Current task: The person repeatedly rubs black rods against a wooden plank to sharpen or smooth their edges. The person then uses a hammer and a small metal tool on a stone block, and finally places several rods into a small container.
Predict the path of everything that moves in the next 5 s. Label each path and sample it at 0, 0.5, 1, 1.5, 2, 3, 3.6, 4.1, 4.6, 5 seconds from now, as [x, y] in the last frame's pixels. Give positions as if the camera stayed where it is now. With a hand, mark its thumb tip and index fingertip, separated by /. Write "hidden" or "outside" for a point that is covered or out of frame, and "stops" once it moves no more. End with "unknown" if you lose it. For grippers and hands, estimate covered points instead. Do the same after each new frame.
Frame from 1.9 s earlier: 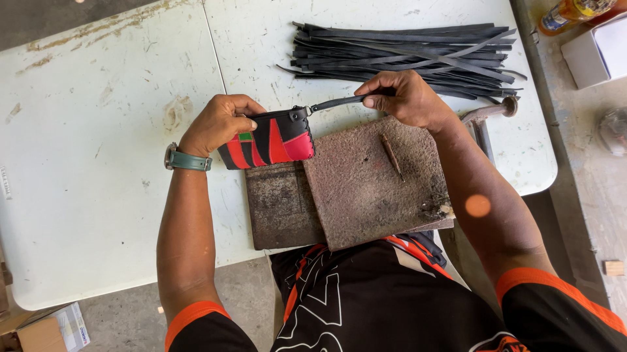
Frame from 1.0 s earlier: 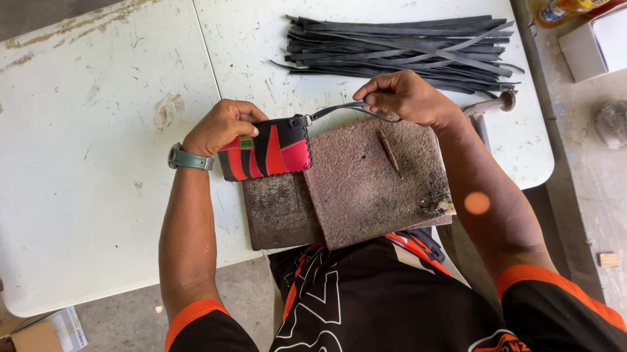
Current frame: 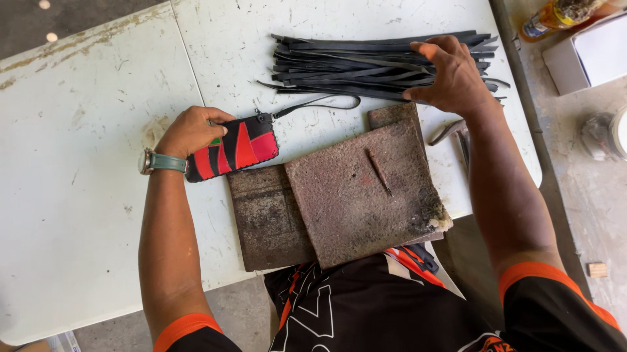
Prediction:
bundle of black strips: [384, 66] [376, 54] [385, 52] [386, 58] [366, 69] stops
left hand: [223, 132]/[231, 122] [224, 135]/[231, 124] [237, 115]/[235, 105] [251, 120]/[247, 112] [286, 127]/[280, 120] [283, 126]/[281, 119] stops
right hand: [404, 102]/[414, 46] [385, 92]/[390, 35] [456, 60]/[456, 44] [459, 86]/[471, 53] [386, 92]/[385, 81] [323, 111]/[326, 108] [345, 110]/[347, 109] [346, 110]/[348, 106] [355, 113]/[355, 109] [360, 111]/[362, 108]

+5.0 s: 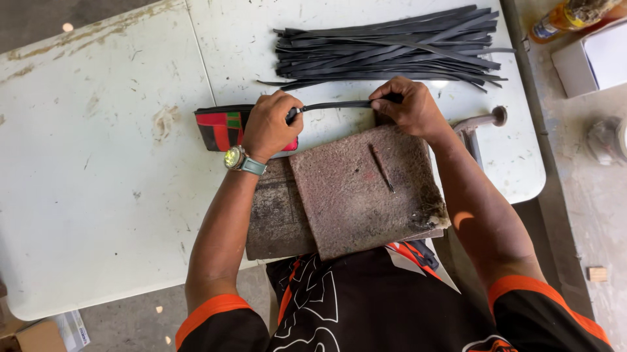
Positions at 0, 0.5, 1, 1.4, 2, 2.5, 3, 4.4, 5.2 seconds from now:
red and black pouch with wrist strap: [244, 128] [244, 133] [243, 135] [242, 135] [242, 134] [243, 134] [241, 133] [230, 141] [247, 130]
bundle of black strips: [385, 51] [385, 51] [385, 51] [385, 51] [385, 51] [385, 51] [385, 50] [395, 62] [380, 56]
left hand: [298, 114]/[298, 108] [298, 115]/[297, 110] [302, 120]/[298, 113] [306, 122]/[297, 119] [305, 121]/[298, 118] [305, 120]/[297, 118] [302, 120]/[296, 116] [334, 73]/[337, 68] [310, 125]/[307, 103]
right hand: [372, 105]/[374, 102] [390, 61]/[394, 59] [347, 101]/[345, 93] [347, 104]/[346, 98] [348, 99]/[348, 103] [347, 103]/[348, 101] [375, 83]/[363, 29] [476, 36]/[462, 29] [353, 107]/[354, 96]

